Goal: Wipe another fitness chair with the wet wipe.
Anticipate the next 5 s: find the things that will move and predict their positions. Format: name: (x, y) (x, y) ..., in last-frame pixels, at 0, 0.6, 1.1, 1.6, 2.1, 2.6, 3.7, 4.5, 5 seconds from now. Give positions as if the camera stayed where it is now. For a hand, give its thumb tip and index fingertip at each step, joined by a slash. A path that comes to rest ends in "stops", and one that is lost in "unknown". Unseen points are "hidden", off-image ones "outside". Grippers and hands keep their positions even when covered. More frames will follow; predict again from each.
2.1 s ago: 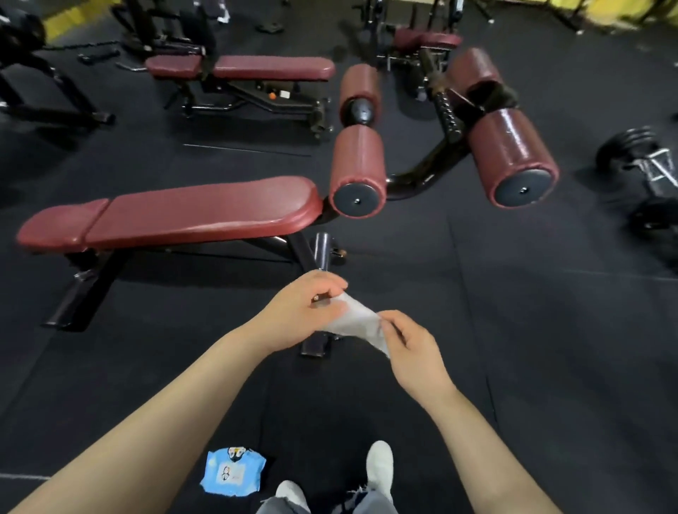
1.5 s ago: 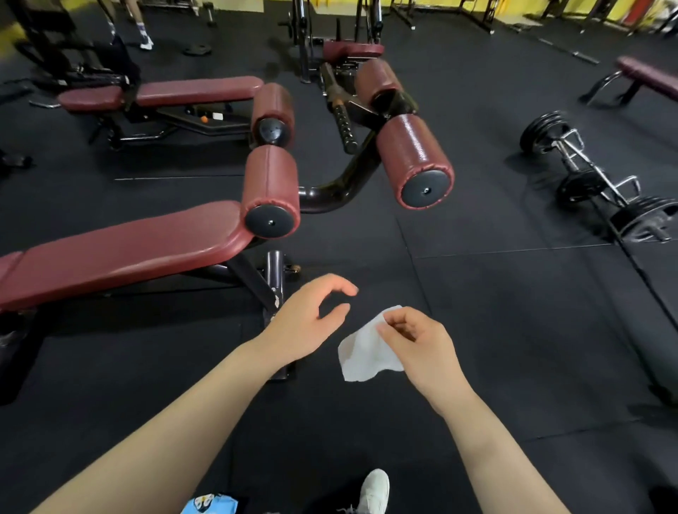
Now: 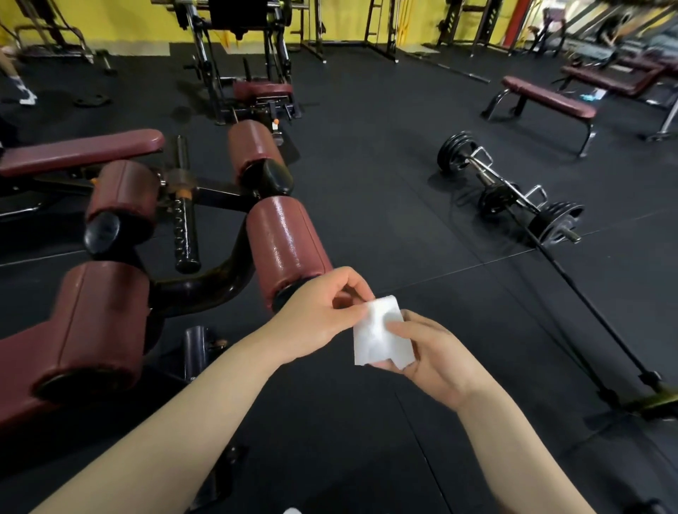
white wet wipe: (379, 333) (344, 219) (332, 253) (314, 225) (311, 199) (296, 219) (281, 230) (280, 198) (289, 200)
left hand: (368, 308)/(373, 299) (290, 232)/(302, 227) (286, 213)/(301, 205) (278, 200)/(300, 186) (287, 193)/(307, 181) (282, 203)/(295, 203) (243, 203)/(256, 203) (248, 223)/(259, 225) (259, 243)/(268, 233)
right hand: (386, 327)/(372, 326) (345, 216)/(347, 217) (331, 263)/(333, 261) (319, 238)/(318, 235) (311, 208)/(307, 206) (309, 215)/(303, 211) (306, 237)/(292, 235) (302, 198)/(300, 197) (310, 212)/(301, 209)

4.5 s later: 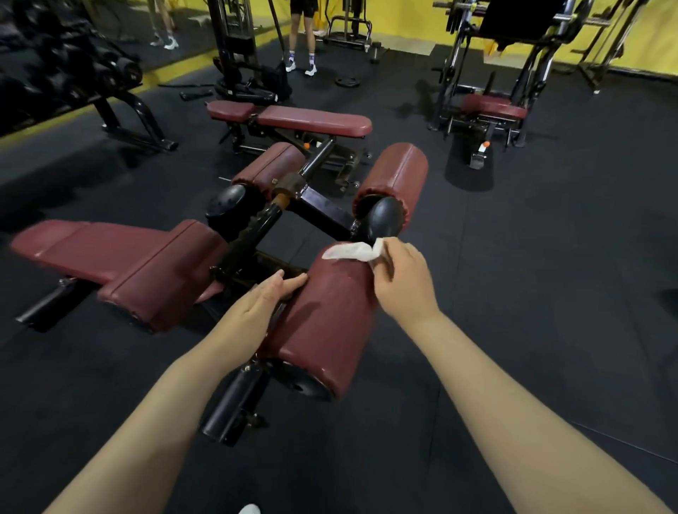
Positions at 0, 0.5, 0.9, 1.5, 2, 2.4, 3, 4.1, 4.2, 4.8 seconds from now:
white wet wipe: (355, 251) (361, 259) (348, 263) (337, 269) (297, 317) (352, 245) (285, 335) (537, 384) (561, 395) (642, 340)
left hand: (275, 271)/(308, 271) (272, 299)/(304, 287) (276, 307)/(284, 295) (271, 290)/(296, 274) (254, 286)/(292, 284) (260, 299)/(293, 291) (261, 302)/(295, 306) (510, 371)/(506, 357) (534, 375)/(533, 363) (645, 322)/(640, 326)
right hand: (382, 263)/(378, 262) (378, 285)/(369, 276) (379, 270)/(370, 265) (360, 297)/(351, 288) (332, 343)/(319, 334) (379, 240)/(374, 240) (320, 358)/(303, 349) (546, 383)/(535, 374) (569, 397)/(559, 386) (651, 339)/(629, 330)

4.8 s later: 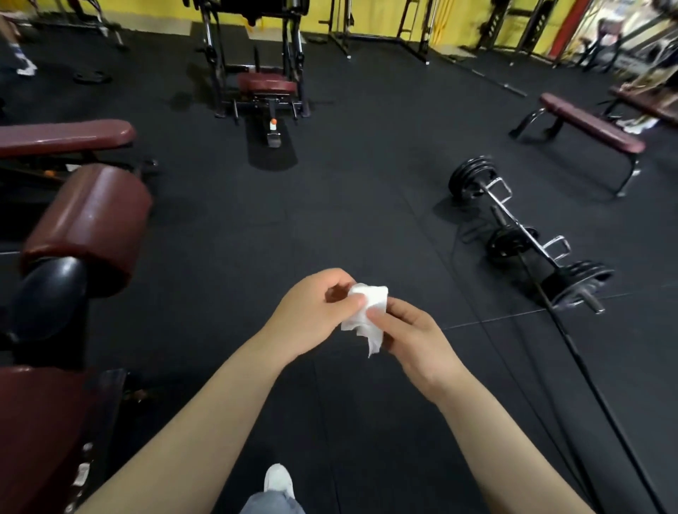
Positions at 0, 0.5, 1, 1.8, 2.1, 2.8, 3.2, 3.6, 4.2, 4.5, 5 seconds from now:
white wet wipe: (367, 313) (330, 241) (225, 195) (98, 232) (113, 171) (98, 233) (74, 240) (66, 236) (68, 196) (92, 160) (89, 247)
left hand: (361, 296)/(361, 300) (300, 230)/(303, 226) (191, 192)/(194, 181) (61, 252)/(88, 230) (50, 246)/(63, 220) (90, 242)/(69, 218) (23, 220)/(26, 219) (10, 231)/(31, 241) (3, 213)/(29, 224) (15, 232)/(25, 233) (13, 241)/(27, 236)
right hand: (371, 309)/(358, 304) (333, 237)/(330, 242) (225, 191)/(226, 194) (96, 233)/(89, 232) (117, 169)/(114, 169) (109, 224)/(96, 231) (94, 231)/(75, 237) (92, 225)/(71, 233) (89, 195)/(75, 199) (107, 158)/(107, 161) (116, 236)/(90, 246)

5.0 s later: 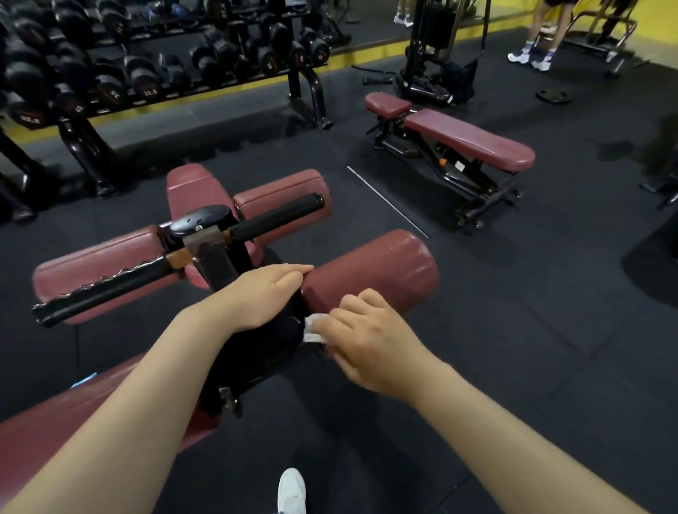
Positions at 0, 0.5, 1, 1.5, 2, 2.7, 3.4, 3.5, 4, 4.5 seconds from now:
white wet wipe: (315, 327) (381, 257) (430, 246) (382, 268) (313, 324) (438, 249) (311, 380) (250, 434) outside outside
left hand: (296, 270)/(315, 264) (306, 267)/(316, 257) (306, 267)/(321, 265) (299, 273)/(315, 266) (301, 270)/(313, 263) (301, 276)/(316, 262) (239, 426)/(236, 368) (179, 484)/(176, 426) outside outside
right hand: (341, 335)/(316, 326) (393, 273)/(384, 267) (435, 257)/(437, 253) (393, 281)/(384, 275) (340, 329)/(318, 317) (440, 250)/(438, 258) (309, 364)/(295, 364) (248, 413)/(233, 421) outside outside

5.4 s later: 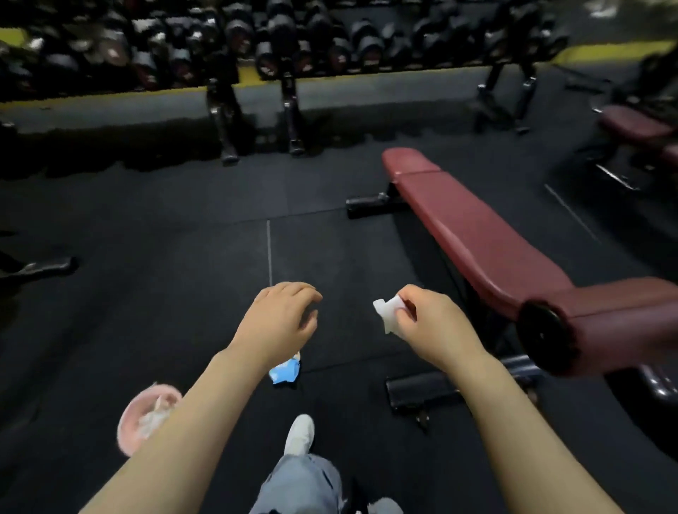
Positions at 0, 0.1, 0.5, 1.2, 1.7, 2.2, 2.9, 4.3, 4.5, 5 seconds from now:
white wet wipe: (389, 314) (395, 298) (459, 290) (603, 326) (620, 319) (626, 307) (637, 291) (635, 307) outside (663, 303)
left hand: (313, 310)/(319, 296) (332, 289)/(340, 277) (416, 269)/(429, 264) (590, 279)/(628, 286) (609, 280)/(658, 290) (590, 276)/(634, 291) (556, 275)/(600, 281) (569, 279)/(606, 282) (554, 278)/(588, 284) (569, 278)/(597, 283)
right hand: (405, 310)/(408, 318) (411, 295)/(413, 306) (472, 295)/(469, 296) (602, 327)/(601, 327) (623, 320)/(619, 315) (632, 313)/(628, 309) (632, 309)/(635, 302) (630, 307)/(630, 314) outside (665, 306)/(661, 309)

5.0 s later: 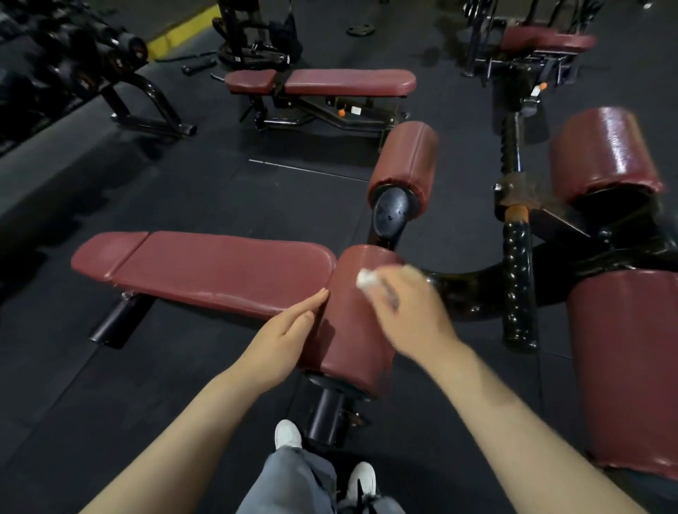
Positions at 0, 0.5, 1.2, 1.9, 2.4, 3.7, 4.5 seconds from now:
white wet wipe: (370, 282) (371, 287) (373, 286) (353, 310) (326, 341) (300, 330) (259, 268)
left hand: (307, 313)/(326, 293) (308, 309)/(329, 288) (304, 318)/(321, 299) (298, 320)/(321, 303) (303, 327)/(337, 319) (276, 323)/(293, 300) (203, 279)/(233, 255)
right hand: (373, 283)/(373, 288) (372, 290)/(372, 296) (381, 283)/(387, 299) (365, 315)/(354, 312) (336, 340)/(332, 344) (295, 331)/(293, 334) (266, 264)/(258, 260)

